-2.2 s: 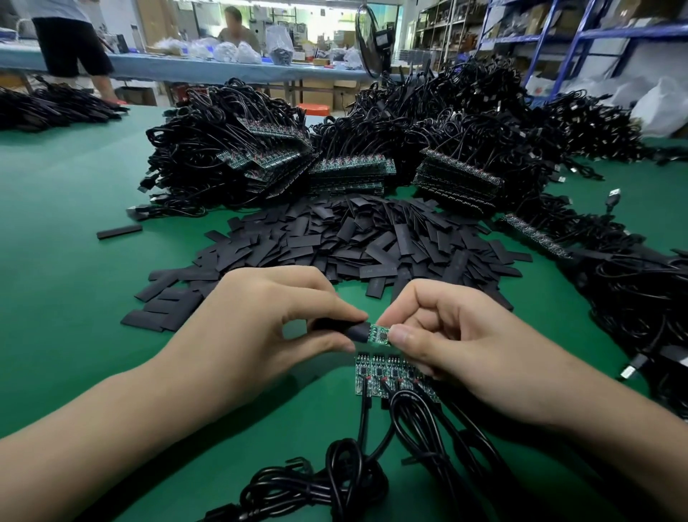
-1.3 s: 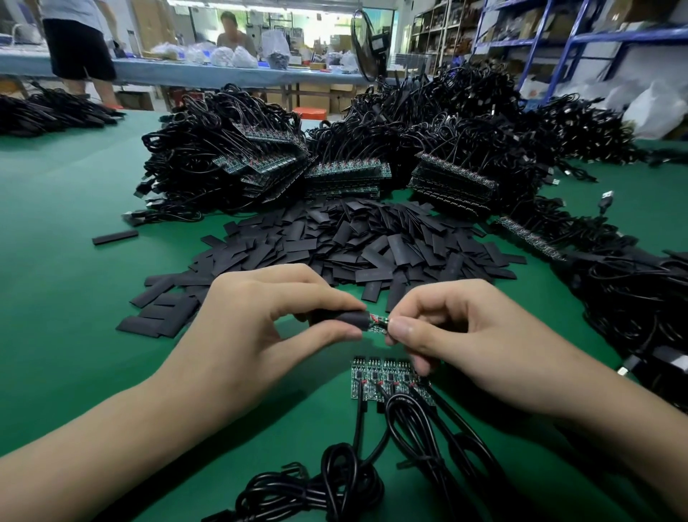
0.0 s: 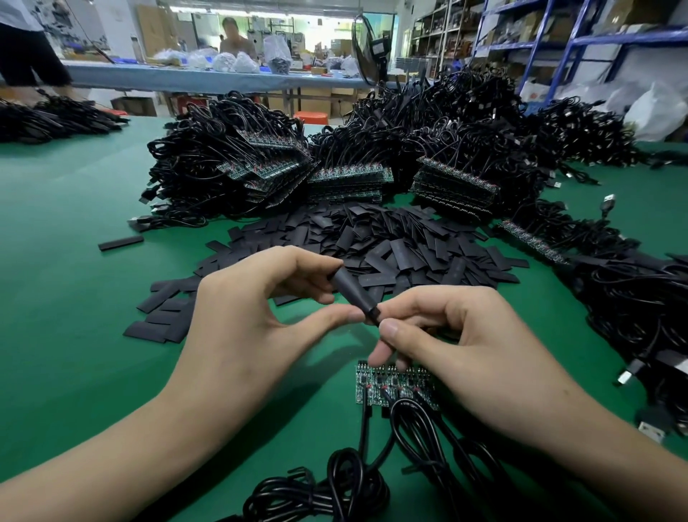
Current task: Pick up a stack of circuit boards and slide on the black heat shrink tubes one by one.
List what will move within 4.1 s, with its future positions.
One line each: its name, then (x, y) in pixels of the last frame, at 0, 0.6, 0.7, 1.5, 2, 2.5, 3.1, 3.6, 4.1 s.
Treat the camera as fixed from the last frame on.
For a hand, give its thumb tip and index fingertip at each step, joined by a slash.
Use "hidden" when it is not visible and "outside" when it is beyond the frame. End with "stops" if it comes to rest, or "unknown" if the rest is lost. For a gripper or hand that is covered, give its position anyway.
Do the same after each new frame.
small green circuit board with black USB cable: (363, 383) (363, 383) (363, 383) (363, 363) (362, 347) (358, 344) (426, 243) (422, 276) (394, 290)
small green circuit board with black USB cable: (378, 384) (378, 384) (378, 384) (380, 366) (380, 356) (377, 353) (372, 379) stops
small green circuit board with black USB cable: (393, 384) (393, 384) (393, 384) (398, 367) (394, 366) (390, 364) (388, 372) (387, 379) (387, 379)
small green circuit board with black USB cable: (410, 384) (410, 384) (410, 384) (416, 367) (406, 371) (401, 371) (401, 377) stops
small green circuit board with black USB cable: (427, 387) (427, 387) (427, 387) (432, 367) hidden hidden hidden (418, 383) (418, 383)
black heat shrink tube: (354, 293) (366, 290) (373, 280) hidden hidden hidden hidden hidden hidden
left hand: (365, 318)/(344, 267) (370, 326)/(360, 259) (367, 313)/(361, 247) (391, 393)/(377, 345) (375, 352)/(359, 362) (375, 327)/(359, 354) (385, 268)/(389, 282) (384, 283)/(379, 277) (389, 324)/(392, 320)
right hand: (373, 322)/(359, 314) (381, 322)/(374, 334) (395, 307)/(388, 317) (417, 294)/(411, 311) (369, 331)/(371, 338) (367, 331)/(368, 343) (425, 266)/(419, 315) (422, 282)/(434, 319) (394, 315)/(407, 349)

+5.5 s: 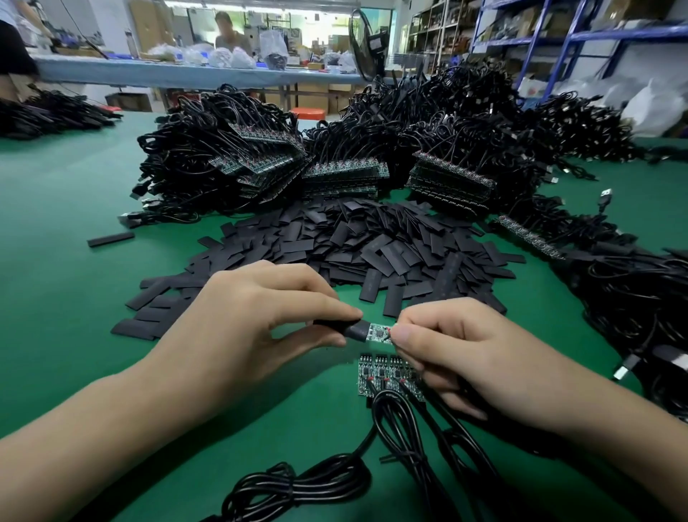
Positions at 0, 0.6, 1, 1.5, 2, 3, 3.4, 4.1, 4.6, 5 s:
small green circuit board with black USB cable: (365, 375) (365, 375) (365, 375) (365, 375) (365, 375) (365, 375) (365, 370) (359, 331) (351, 327) (362, 306)
small green circuit board with black USB cable: (381, 375) (381, 375) (381, 375) (381, 375) (381, 375) (381, 375) (381, 373) (377, 334) (374, 339) (372, 356)
small green circuit board with black USB cable: (396, 375) (396, 375) (396, 375) (396, 375) (396, 375) (396, 375) (396, 378) (393, 337) (388, 351) (386, 362)
small green circuit board with black USB cable: (412, 379) (412, 379) (412, 379) (412, 379) (412, 379) (412, 379) (413, 379) (410, 332) (407, 348) (404, 361)
black heat shrink tube: (343, 327) (350, 320) (354, 334) (353, 329) (357, 304) (364, 283) (582, 162) hidden hidden hidden
right hand: (391, 334)/(431, 373) (389, 327)/(389, 360) (384, 335)/(390, 373) (387, 327)/(375, 360) (373, 332)/(381, 353) (380, 316)/(384, 331) (597, 181)/(600, 185) (364, 327)/(376, 348) (370, 321)/(368, 342) (374, 328)/(365, 349)

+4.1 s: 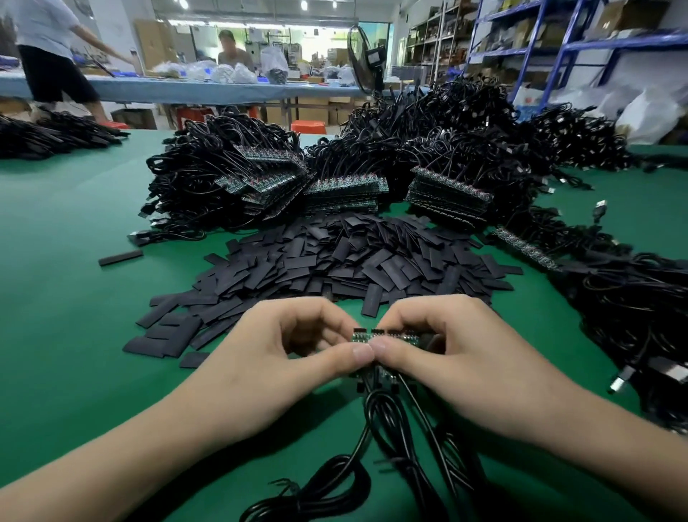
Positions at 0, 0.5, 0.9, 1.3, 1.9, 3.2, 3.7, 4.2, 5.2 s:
small green circuit board with black USB cable: (361, 347) (356, 344) (369, 324) (460, 249) (429, 295) (399, 357) (397, 366) (402, 354) (397, 341)
small green circuit board with black USB cable: (378, 350) (377, 355) (375, 372) (373, 388) stops
small green circuit board with black USB cable: (394, 352) (391, 366) (389, 377) (387, 388) stops
small green circuit board with black USB cable: (411, 347) (407, 363) (405, 377) (403, 389) stops
left hand: (379, 352)/(363, 345) (374, 352)/(359, 356) (387, 343)/(357, 346) (365, 299)/(369, 297) (413, 332)/(400, 309) (381, 371)/(382, 348) unknown
right hand: (367, 343)/(378, 364) (371, 338)/(370, 358) (375, 347)/(367, 365) (459, 247)/(473, 283) (415, 303)/(433, 332) (403, 356)/(426, 386) (407, 369)/(422, 391) (403, 370)/(399, 350) (402, 350)/(408, 350)

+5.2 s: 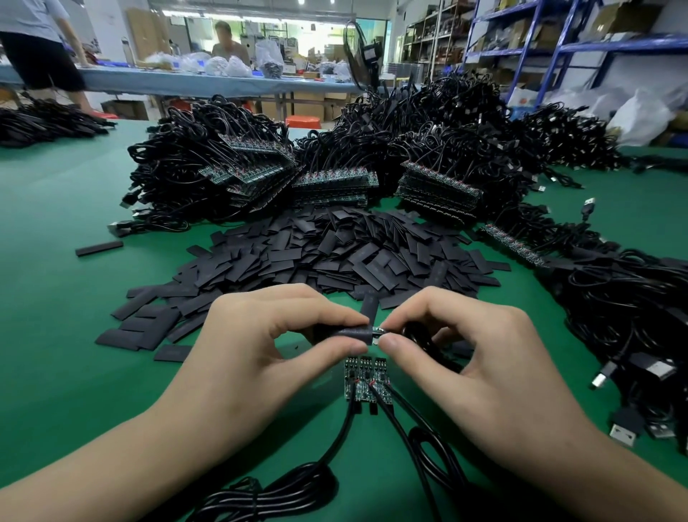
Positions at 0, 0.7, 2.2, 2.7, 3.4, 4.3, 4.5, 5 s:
small green circuit board with black USB cable: (351, 379) (351, 379) (351, 379) (351, 379) (350, 354) (330, 309) (349, 307) (424, 261)
small green circuit board with black USB cable: (367, 379) (367, 379) (367, 379) (367, 379) (365, 362) (359, 394) stops
black heat shrink tube: (343, 334) (346, 336) (348, 302) (406, 269) hidden hidden hidden hidden
left hand: (367, 345)/(370, 321) (360, 343)/(366, 324) (357, 341)/(352, 268) (373, 350)/(371, 290) (367, 386)/(356, 351) (347, 318)/(323, 327) (374, 320)/(342, 333) (429, 320)/(389, 308)
right hand: (382, 344)/(388, 344) (389, 343)/(392, 346) (369, 364)/(364, 316) (422, 294)/(420, 282) (355, 343)/(377, 362) (345, 370)/(334, 341) (349, 342)/(332, 357) (432, 265)/(426, 292)

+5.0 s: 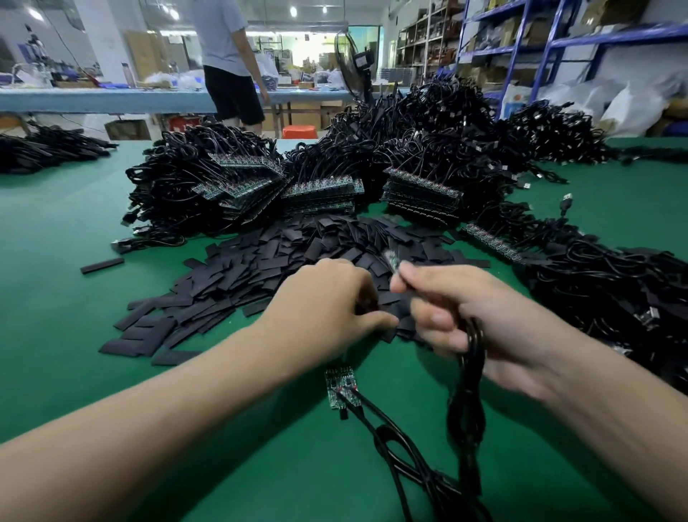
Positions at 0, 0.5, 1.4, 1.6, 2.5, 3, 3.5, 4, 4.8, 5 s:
small green circuit board with black USB cable: (393, 263) (384, 289) (346, 300) (344, 305) (340, 331) (340, 331) (341, 332) (338, 336) hidden hidden
black heat shrink tube: hidden (353, 312) (327, 322) (309, 317) (312, 328) (316, 329) (318, 330) (317, 332) (320, 340) (319, 316)
left hand: (405, 317)/(368, 308) (381, 311)/(360, 294) (335, 339)/(338, 314) (317, 332)/(319, 312) (321, 346)/(324, 324) (325, 342)/(329, 321) (324, 336)/(330, 317) (333, 340)/(339, 323) (333, 345)/(341, 330) (333, 331)/(331, 290)
right hand: (398, 266)/(394, 291) (390, 291)/(387, 323) (351, 315)/(350, 340) (365, 305)/(363, 343) (350, 333)/(361, 362) (347, 330)/(348, 355) (350, 336)/(349, 362) (346, 340)/(349, 366) (343, 340)/(341, 359) (340, 324)/(342, 349)

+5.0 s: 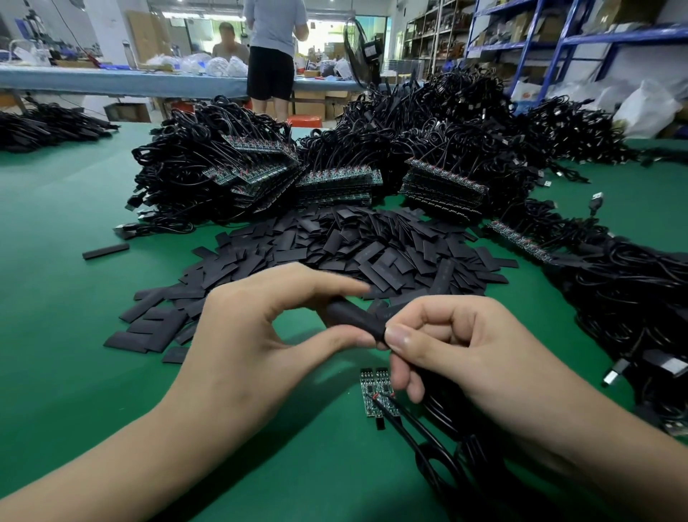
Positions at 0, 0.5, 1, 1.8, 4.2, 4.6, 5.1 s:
small green circuit board with black USB cable: (369, 392) (369, 392) (368, 399) (367, 337) (493, 240) (424, 280) (388, 310)
small green circuit board with black USB cable: (385, 391) (385, 391) (383, 395) (385, 331) (399, 383) stops
black heat shrink tube: (356, 317) (368, 296) (465, 227) hidden hidden hidden hidden
black heat shrink tube: hidden hidden hidden hidden (398, 316) (398, 328) (359, 337)
left hand: (373, 335)/(368, 288) (374, 325)/(359, 263) (395, 392)/(383, 352) (384, 362)/(380, 349) (412, 322)/(394, 309) (394, 336)/(397, 322) (392, 355)/(389, 327)
right hand: (380, 327)/(381, 355) (386, 316)/(386, 351) (487, 230)/(491, 239) (369, 325)/(414, 365) (487, 242)/(510, 293) (411, 299)/(421, 330) (383, 331)/(383, 358)

